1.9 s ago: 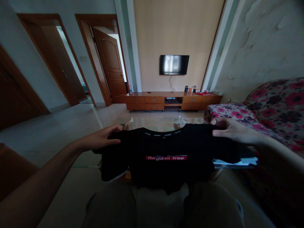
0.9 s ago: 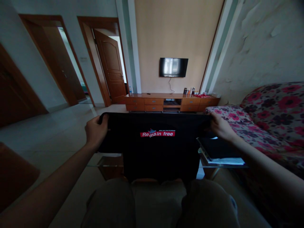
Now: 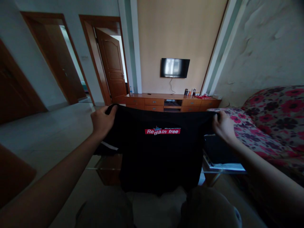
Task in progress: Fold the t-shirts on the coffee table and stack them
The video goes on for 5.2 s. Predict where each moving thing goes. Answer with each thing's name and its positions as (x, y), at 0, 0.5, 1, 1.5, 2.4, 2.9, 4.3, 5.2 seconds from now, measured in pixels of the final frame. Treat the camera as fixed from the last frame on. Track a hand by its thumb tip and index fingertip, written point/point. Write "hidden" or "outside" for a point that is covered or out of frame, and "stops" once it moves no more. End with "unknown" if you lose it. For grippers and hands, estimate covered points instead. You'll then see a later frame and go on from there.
black t-shirt with red logo: (161, 149) (161, 148) (161, 155) (161, 153) (161, 151) (160, 155) (164, 154) (163, 155)
left hand: (117, 108)/(114, 114) (138, 118)/(135, 121) (142, 128)/(139, 128) (150, 132)/(151, 131) (150, 135)/(151, 134) (135, 139)/(132, 137) (143, 145)/(153, 137) (132, 148)/(135, 143)
right hand: (215, 115)/(213, 114) (188, 122)/(190, 124) (182, 130)/(186, 130) (172, 132)/(172, 131) (174, 135)/(175, 133) (172, 147)/(174, 144) (167, 150)/(167, 145) (167, 150)/(167, 145)

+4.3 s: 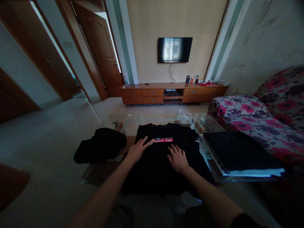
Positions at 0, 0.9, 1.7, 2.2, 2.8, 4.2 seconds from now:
left hand: (138, 150)/(149, 139) (126, 153)/(129, 146) (144, 148)/(144, 141) (141, 147)/(141, 144) (142, 148)/(143, 142) (142, 148)/(143, 142)
right hand: (168, 155)/(169, 148) (168, 155)/(168, 148) (185, 144)/(186, 140) (192, 139)/(194, 142) (192, 138)/(195, 140) (177, 151)/(178, 144)

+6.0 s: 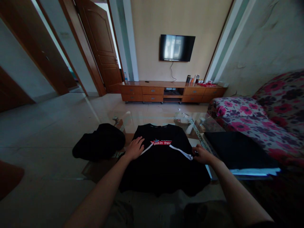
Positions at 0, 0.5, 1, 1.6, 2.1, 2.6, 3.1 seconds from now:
black t-shirt with red logo: (163, 160) (163, 160) (162, 159) (162, 157) (161, 157) (162, 158) (162, 152)
left hand: (144, 146)/(145, 140) (145, 147)/(145, 140) (144, 139)/(144, 133) (146, 135)/(143, 128) (144, 134)/(145, 132) (143, 152)/(142, 143) (146, 134)/(145, 128)
right hand: (197, 158)/(194, 156) (181, 152)/(181, 144) (180, 137)/(181, 133) (174, 134)/(178, 128) (176, 132)/(175, 129) (180, 149)/(181, 141) (175, 133)/(177, 127)

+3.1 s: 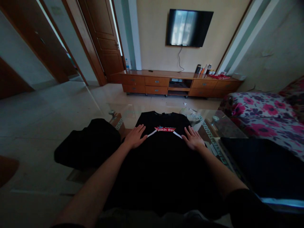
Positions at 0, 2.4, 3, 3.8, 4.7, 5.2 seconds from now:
black t-shirt with red logo: (165, 160) (169, 185) (171, 177) (169, 170) (170, 192) (170, 193)
left hand: (147, 136)/(146, 127) (106, 192)/(108, 190) (111, 175)/(116, 162) (107, 179)/(110, 172) outside outside
right hand: (183, 136)/(186, 128) (237, 204)/(234, 206) (240, 190)/(228, 173) (245, 198)/(238, 176) outside/(282, 214) unknown

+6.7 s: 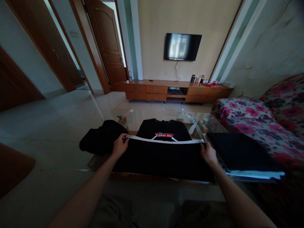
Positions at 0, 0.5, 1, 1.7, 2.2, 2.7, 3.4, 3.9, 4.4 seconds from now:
black t-shirt with red logo: (164, 152) (164, 152) (165, 150) (165, 146) (165, 146) (165, 146) (165, 146) (166, 151) (165, 151)
left hand: (129, 139)/(128, 136) (127, 140)/(126, 139) (143, 153)/(141, 146) (153, 160)/(154, 147) (161, 166)/(163, 151) (161, 158)/(164, 147) (143, 154)/(142, 143) (142, 153)/(142, 143) (141, 148)/(139, 140)
right hand: (202, 145)/(203, 144) (201, 146)/(203, 145) (184, 154)/(185, 147) (172, 162)/(174, 149) (165, 161)/(166, 149) (165, 155)/(165, 147) (188, 158)/(189, 148) (193, 155)/(198, 148) (191, 151)/(196, 143)

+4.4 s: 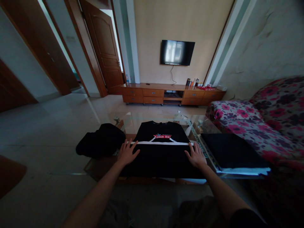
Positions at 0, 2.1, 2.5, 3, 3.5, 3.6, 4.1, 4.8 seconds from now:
black t-shirt with red logo: (162, 152) (161, 149) (164, 159) (163, 163) stops
left hand: (139, 150)/(137, 142) (141, 122)/(141, 123) (130, 144)/(133, 141) (125, 165)/(131, 164) (137, 156)/(142, 155) (143, 157)/(146, 150) (151, 163)/(149, 149) (159, 150)/(160, 141)
right hand: (187, 151)/(191, 144) (180, 124)/(181, 124) (197, 144)/(196, 143) (202, 168)/(198, 166) (190, 156)/(187, 154) (183, 158)/(181, 151) (175, 171)/(176, 153) (157, 146)/(160, 136)

